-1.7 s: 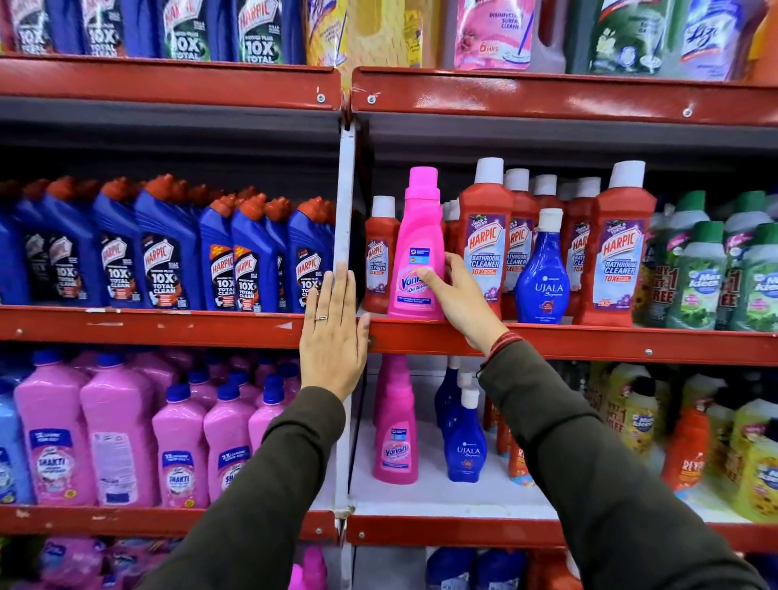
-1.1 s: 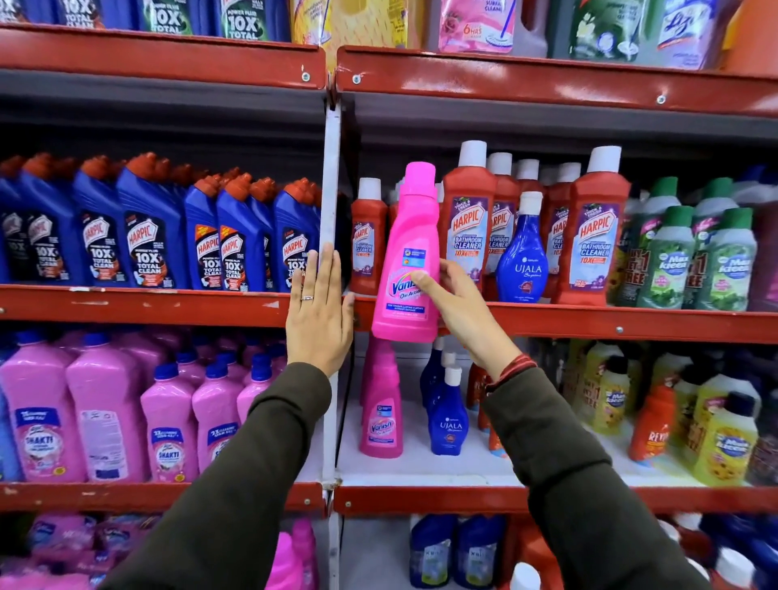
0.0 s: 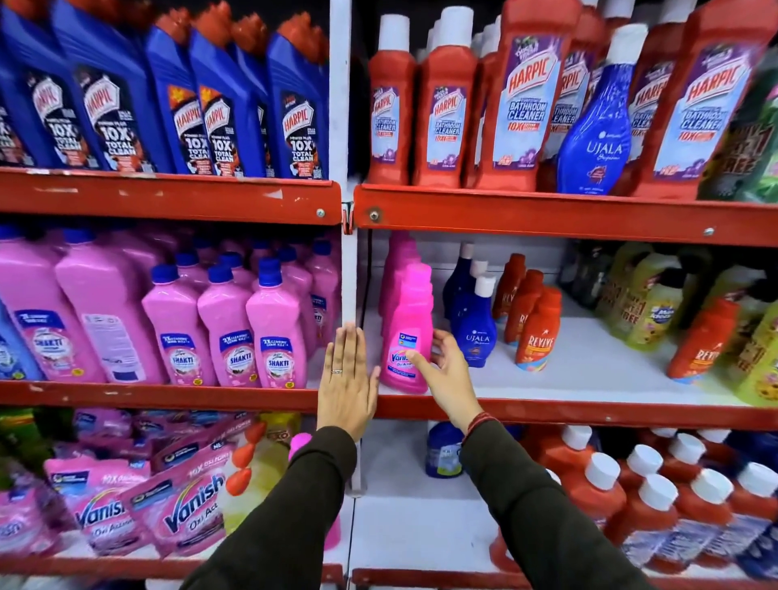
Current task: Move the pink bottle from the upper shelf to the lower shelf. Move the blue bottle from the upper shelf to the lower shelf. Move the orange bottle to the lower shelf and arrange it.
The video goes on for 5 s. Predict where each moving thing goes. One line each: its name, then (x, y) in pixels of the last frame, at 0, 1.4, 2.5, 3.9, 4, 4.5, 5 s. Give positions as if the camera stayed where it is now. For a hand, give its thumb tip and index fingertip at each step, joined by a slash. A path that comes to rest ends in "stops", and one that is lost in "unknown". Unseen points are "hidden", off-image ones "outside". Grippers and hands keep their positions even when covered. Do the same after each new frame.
blue Ujala bottle: (599, 125) (599, 125) (637, 112) (496, 347) (497, 347) (519, 333) (519, 333)
orange Revive bottle: (704, 341) (704, 341) (704, 341) (704, 341) (704, 341) (704, 341) (720, 331)
left hand: (370, 365)/(348, 325) (513, 196)/(494, 136) (515, 192)/(505, 134) (439, 372)/(425, 331) (441, 372)/(427, 332) (496, 366)/(479, 325) (508, 372)/(492, 334)
right hand: (410, 355)/(424, 336) (606, 181)/(642, 140) (646, 113)/(642, 98) (495, 356)/(503, 335) (494, 356)/(502, 335) (566, 350)/(577, 328) (702, 332)/(749, 333)

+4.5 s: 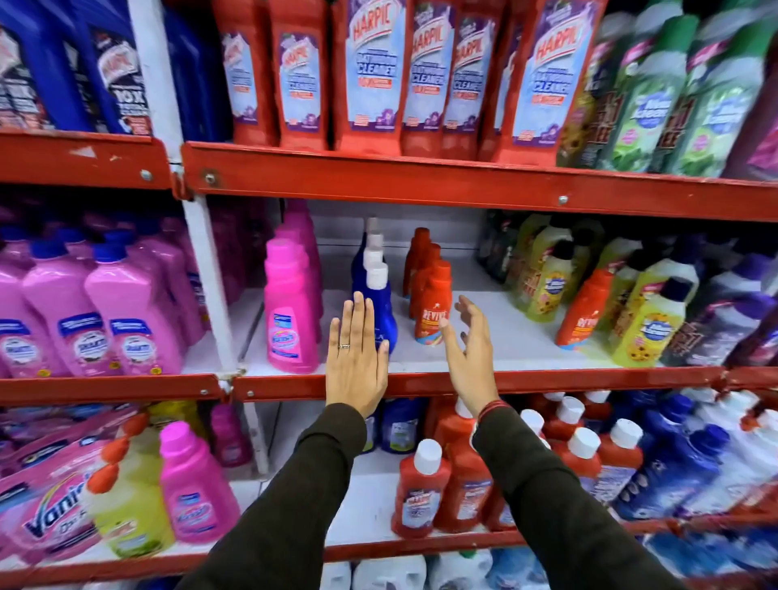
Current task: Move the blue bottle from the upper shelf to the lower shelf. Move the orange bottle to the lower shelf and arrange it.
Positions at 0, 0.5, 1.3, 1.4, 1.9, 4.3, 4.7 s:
orange Revive bottle: (585, 309) (594, 299) (541, 306) (522, 304) (445, 324) stops
left hand: (378, 341)/(359, 300) (392, 347)/(375, 309) (393, 347)/(377, 307) (393, 346)/(377, 307) (394, 348)/(380, 307) (348, 325)/(344, 319) (345, 325)/(357, 323)
right hand: (444, 322)/(460, 299) (576, 300)/(617, 300) (546, 286)/(566, 280) (526, 285)/(546, 278) (442, 304)/(463, 293) unknown

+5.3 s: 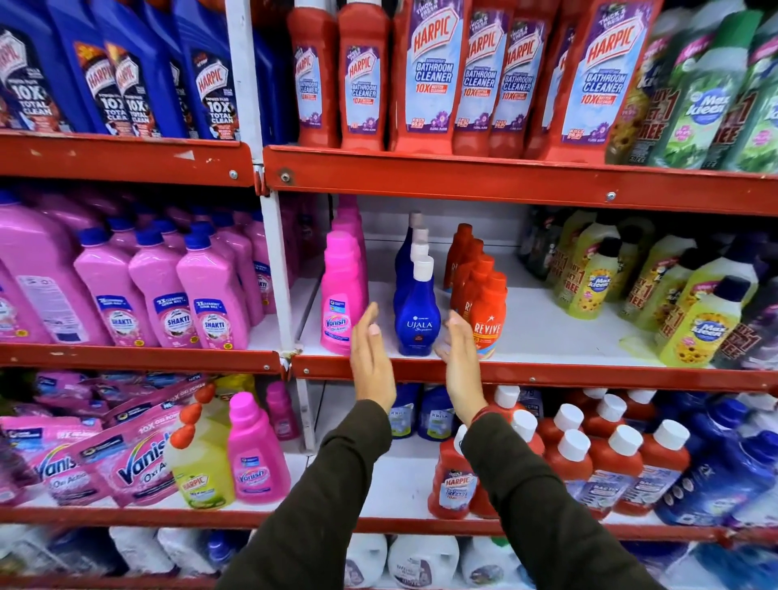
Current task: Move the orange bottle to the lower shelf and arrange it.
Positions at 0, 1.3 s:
left hand: (374, 327)/(376, 309) (317, 315)/(333, 316)
right hand: (455, 322)/(448, 313) (361, 320)/(351, 323)

